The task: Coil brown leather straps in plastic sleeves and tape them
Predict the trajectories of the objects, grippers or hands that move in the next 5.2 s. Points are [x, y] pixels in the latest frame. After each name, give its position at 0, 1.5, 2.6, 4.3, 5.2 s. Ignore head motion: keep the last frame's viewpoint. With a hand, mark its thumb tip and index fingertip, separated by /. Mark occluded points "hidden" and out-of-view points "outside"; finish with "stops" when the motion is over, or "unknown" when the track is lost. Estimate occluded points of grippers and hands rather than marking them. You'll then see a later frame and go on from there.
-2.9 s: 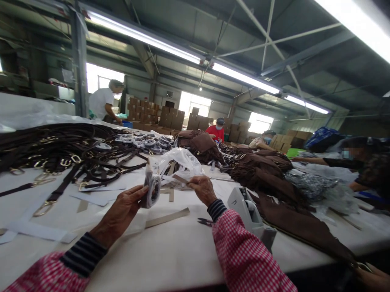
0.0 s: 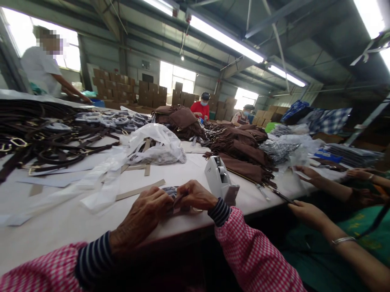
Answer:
coiled brown strap in plastic sleeve: [171, 194] [172, 201] [176, 200] hidden hidden
left hand: [169, 202]/[171, 208] [167, 196]/[170, 201] [177, 204]/[179, 203] unknown
right hand: [175, 206]/[177, 205] [178, 200]/[176, 202] [179, 197]/[178, 200] [220, 194]/[217, 180] [235, 178]/[238, 184]

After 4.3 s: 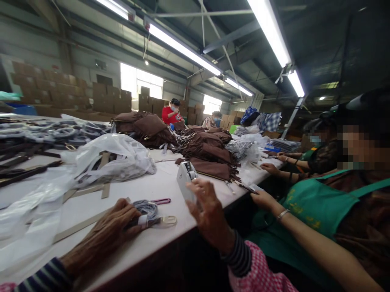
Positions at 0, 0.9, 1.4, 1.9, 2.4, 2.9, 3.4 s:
coiled brown strap in plastic sleeve: hidden hidden [154, 190] [160, 195] [156, 194] [155, 200] [151, 201]
short paper wrapping strip: hidden hidden [155, 190] [160, 196] [157, 195] [157, 193] hidden
right hand: [188, 200]/[184, 187] [202, 181]/[206, 186] [203, 200]/[208, 205] [165, 194]/[170, 203] [158, 194]/[164, 203] [158, 193]/[166, 201] [158, 200]/[150, 196]

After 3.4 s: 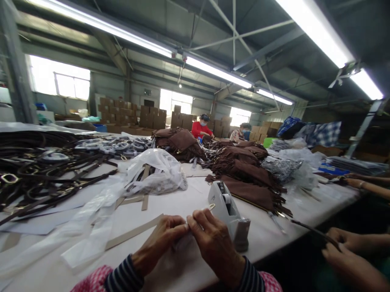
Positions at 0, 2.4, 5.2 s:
long translucent plastic sleeve: hidden [86, 251] outside
right hand: [194, 225]/[186, 219] [182, 244]/[178, 246] outside

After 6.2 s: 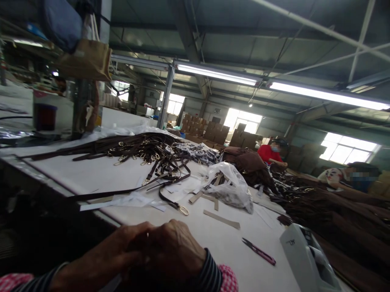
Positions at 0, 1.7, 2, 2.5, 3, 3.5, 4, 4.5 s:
long brown leather strap with buckle: [162, 193] hidden [267, 234] [245, 246] [277, 187] [275, 173] [281, 178] [276, 184]
long translucent plastic sleeve: [113, 283] outside [192, 266] [210, 265] outside outside outside outside
left hand: [147, 256]/[155, 247] outside [226, 248]/[218, 258] [233, 276]/[219, 275] outside outside outside outside

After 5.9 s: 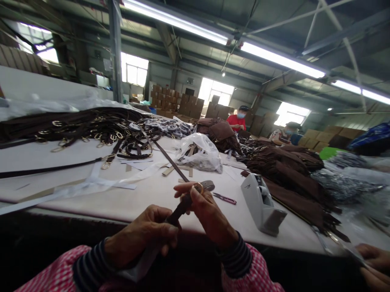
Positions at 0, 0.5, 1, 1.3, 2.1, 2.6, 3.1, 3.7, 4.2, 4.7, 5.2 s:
long brown leather strap with buckle: [194, 191] [190, 209] [197, 214] [197, 214] [193, 213] [190, 208] [189, 208] [186, 205] [182, 203] [182, 202] [184, 198]
long translucent plastic sleeve: [145, 262] [153, 247] [159, 234] [160, 236] [166, 229] [172, 220] [174, 217] [163, 227] [164, 223] [169, 230] [168, 221]
left hand: [180, 230]/[179, 234] [180, 240]/[188, 221] [169, 251]/[162, 255] [176, 251]/[167, 255] [180, 234]/[180, 244] [184, 223]/[184, 225] [188, 224]/[185, 231] [175, 223]/[177, 223] [179, 215]/[181, 223] [184, 223]/[185, 232] [187, 210]/[183, 217]
right hand: [190, 188]/[178, 191] [181, 218]/[176, 214] [193, 219]/[189, 214] [189, 221]/[185, 217] [186, 221]/[188, 213] [182, 209]/[186, 210] [193, 199]/[191, 206] [189, 195]/[190, 197] [186, 194]/[190, 195] [185, 193]/[188, 191] [184, 187]/[186, 190]

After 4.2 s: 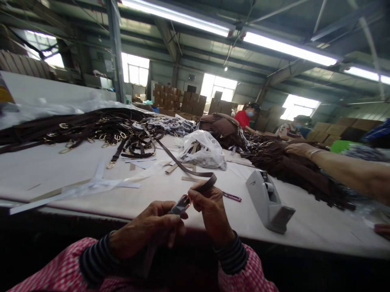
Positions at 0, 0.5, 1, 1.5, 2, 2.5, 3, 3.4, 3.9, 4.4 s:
long translucent plastic sleeve: [168, 221] [172, 228] [172, 219] [168, 230] [169, 222] [165, 222] [163, 228] [171, 226] [173, 226] [172, 230]
left hand: [182, 213]/[185, 221] [187, 221]/[189, 231] [190, 208]/[186, 215] [188, 204]/[191, 215] [185, 206]/[187, 211] [180, 201]/[187, 209] [180, 200]/[179, 213] [185, 197]/[187, 201] [189, 197]/[188, 205] [191, 202]/[186, 210]
right hand: [189, 192]/[193, 193] [187, 191]/[191, 189] [186, 185]/[189, 188] [187, 192]/[189, 198] [189, 184]/[189, 187] [184, 189]/[184, 193] [186, 203]/[185, 218] [185, 214]/[182, 213] [189, 216]/[183, 220] [196, 207]/[196, 214]

